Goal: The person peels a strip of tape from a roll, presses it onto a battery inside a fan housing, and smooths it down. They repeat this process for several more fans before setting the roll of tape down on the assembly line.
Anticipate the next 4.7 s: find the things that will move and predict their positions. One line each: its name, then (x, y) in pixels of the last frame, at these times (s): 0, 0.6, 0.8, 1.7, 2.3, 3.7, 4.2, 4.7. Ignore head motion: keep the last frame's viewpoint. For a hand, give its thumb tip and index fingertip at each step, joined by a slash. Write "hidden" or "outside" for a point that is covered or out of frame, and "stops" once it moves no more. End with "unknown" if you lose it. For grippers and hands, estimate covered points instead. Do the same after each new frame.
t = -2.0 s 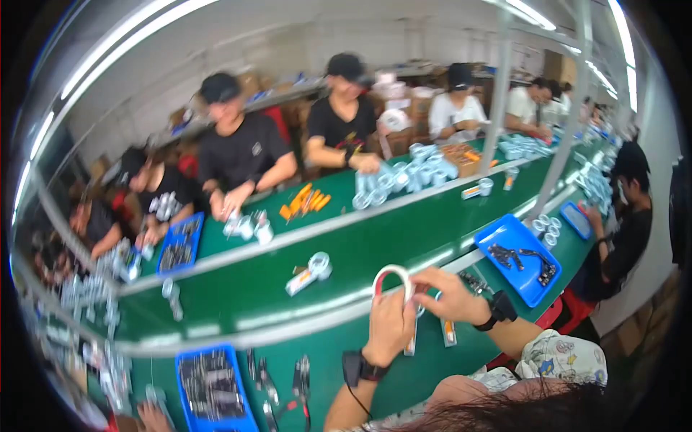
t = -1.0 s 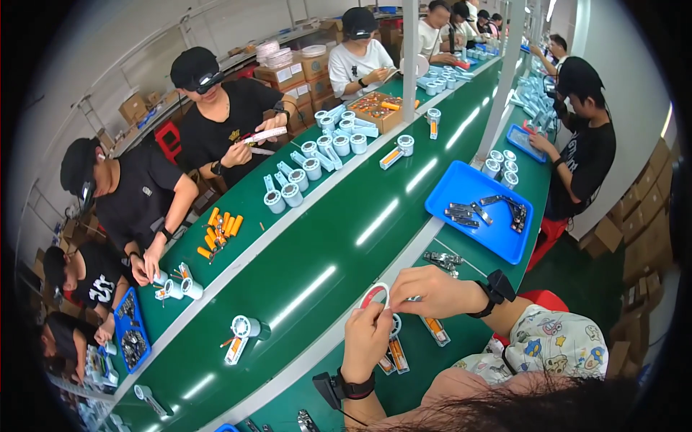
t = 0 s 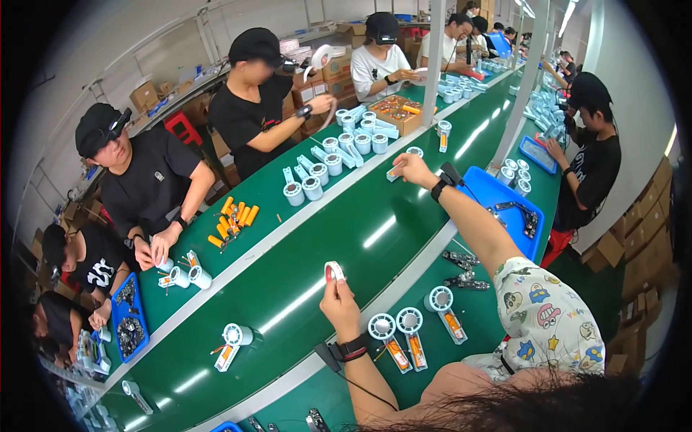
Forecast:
white tape roll with red core: (334, 275) (329, 275) (332, 273) (345, 273) (350, 275) (355, 271) (368, 264) (321, 273)
left hand: (339, 279)/(346, 281) (333, 280)/(341, 282) (336, 279)/(344, 280) (346, 276)/(352, 281) (347, 278)/(355, 282) (365, 277)/(370, 271) (367, 276)/(372, 268) (325, 281)/(326, 270)
right hand: (397, 171)/(394, 166) (385, 179)/(381, 174) (382, 182)/(379, 172) (363, 279)/(355, 270) (364, 288)/(353, 275) (373, 274)/(367, 269) (380, 274)/(375, 271) (390, 231)/(384, 221)

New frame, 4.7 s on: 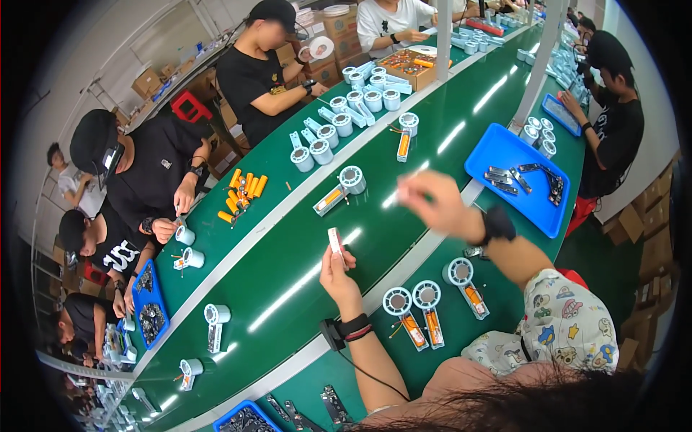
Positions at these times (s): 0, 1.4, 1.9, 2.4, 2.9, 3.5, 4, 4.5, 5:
white tape roll with red core: (335, 243) (359, 241) (359, 236) (367, 231) (358, 245) (343, 240) (329, 235) (336, 247) (422, 246)
left hand: (339, 251)/(340, 239) (362, 245)/(361, 239) (356, 243)/(357, 236) (362, 238)/(368, 233) (353, 247)/(357, 244) (351, 243)/(354, 240) (310, 239)/(319, 235) (316, 261)/(321, 249) (449, 265)/(441, 241)
right hand: (406, 197)/(400, 186) (384, 165)/(385, 168) (375, 168)/(374, 169) (384, 220)/(371, 207) unknown

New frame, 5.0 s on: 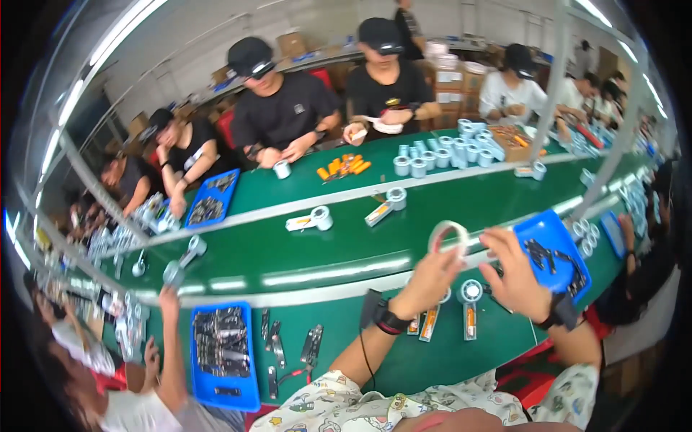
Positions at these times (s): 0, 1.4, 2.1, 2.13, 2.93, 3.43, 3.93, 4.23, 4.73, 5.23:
white tape roll with red core: (448, 241) (437, 274) (387, 255) (386, 255) (382, 255) (381, 255) (381, 250) (385, 247) (392, 249) (398, 245)
left hand: (459, 263)/(461, 245) (439, 286)/(450, 276) (393, 266)/(392, 255) (393, 267)/(392, 255) (394, 267)/(392, 255) (394, 265)/(392, 254) (395, 259)/(390, 248) (396, 257)/(392, 247) (403, 262)/(399, 245) (397, 258)/(401, 250)
right hand: (486, 265)/(484, 240) (448, 282)/(443, 274) (499, 178)/(503, 170) (499, 177)/(503, 169) (490, 170)/(495, 161) (480, 172)/(485, 165) (443, 206)/(438, 193) (403, 264)/(392, 249) (406, 260)/(400, 252) (402, 250)/(392, 243)

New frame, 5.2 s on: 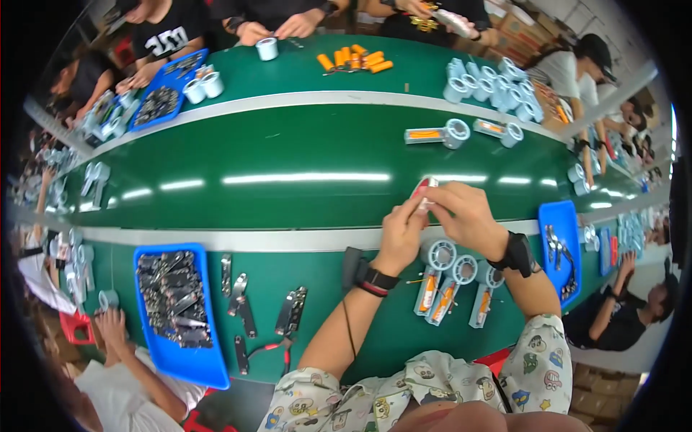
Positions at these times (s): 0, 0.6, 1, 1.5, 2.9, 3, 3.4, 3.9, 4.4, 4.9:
white tape roll with red core: (426, 194) (392, 182) (392, 182) (388, 185) (402, 192) (404, 192) (406, 193) (406, 194) (416, 196) (419, 198)
left hand: (418, 209)/(423, 198) (379, 189)/(390, 183) (382, 189)/(391, 184) (378, 191)/(388, 187) (413, 211)/(413, 185) (415, 211)/(414, 186) (416, 212)/(417, 189) (419, 212)/(415, 190) (424, 213)/(422, 195) (430, 222)/(431, 198)
right hand: (434, 207)/(426, 195) (410, 108)/(415, 99) (390, 129)/(393, 121) (382, 123)/(383, 118) (441, 226)/(446, 213) (442, 225)/(446, 214) (445, 218)/(438, 210) (453, 202)/(447, 191) (434, 224)/(432, 206) (435, 221)/(438, 203)

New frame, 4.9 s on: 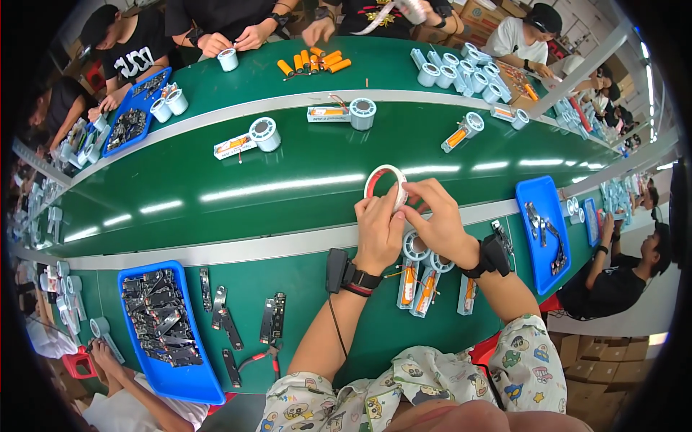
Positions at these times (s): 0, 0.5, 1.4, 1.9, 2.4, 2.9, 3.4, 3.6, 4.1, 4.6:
white tape roll with red core: (386, 188) (388, 189) (394, 196) (391, 195) (378, 180) (391, 189) (397, 191) (399, 187) (408, 199) (411, 187)
left hand: (400, 211)/(399, 186) (403, 210)/(402, 188) (369, 189)/(386, 188) (369, 188)/(386, 187) (383, 196)/(382, 177) (404, 209)/(400, 185) (399, 208)/(399, 189) (401, 206)/(405, 191) (402, 202)/(410, 184) (408, 198)/(409, 185)
right hand: (406, 209)/(406, 190) (410, 210)/(415, 199) (418, 140)/(419, 128) (415, 133)/(413, 125) (396, 195)/(390, 182) (415, 211)/(418, 205) (408, 213)/(410, 205) (409, 205)/(402, 192) (417, 197)/(412, 183) (430, 98)/(435, 94)

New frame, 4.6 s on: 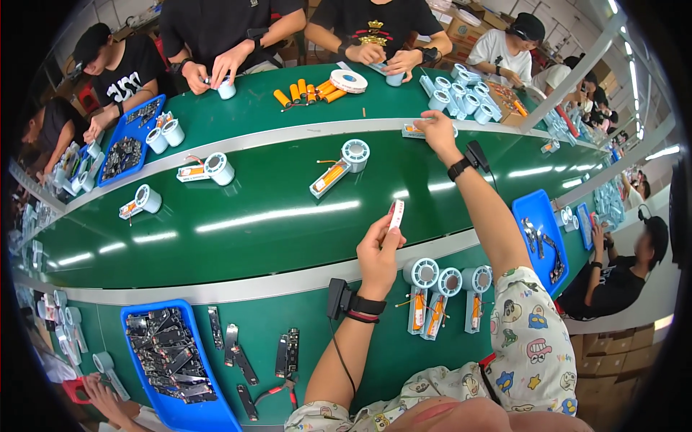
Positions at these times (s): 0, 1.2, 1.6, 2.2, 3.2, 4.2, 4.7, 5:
white tape roll with red core: (396, 217) (393, 211) (397, 203) (384, 204) (421, 214) (430, 221) (410, 218) (412, 220)
left hand: (393, 229)/(394, 215) (400, 220)/(392, 208) (409, 218)/(411, 212) (406, 222)/(405, 207) (419, 223)/(421, 212) (410, 220)/(418, 212) (387, 210)/(398, 203) (391, 208)/(402, 204)
right hand: (414, 121)/(419, 117) (412, 198)/(406, 186) (420, 229)/(414, 213) (413, 218)/(410, 211) (431, 228)/(427, 220) (440, 234)/(438, 228) (431, 144)/(432, 134) (425, 143)/(426, 131)

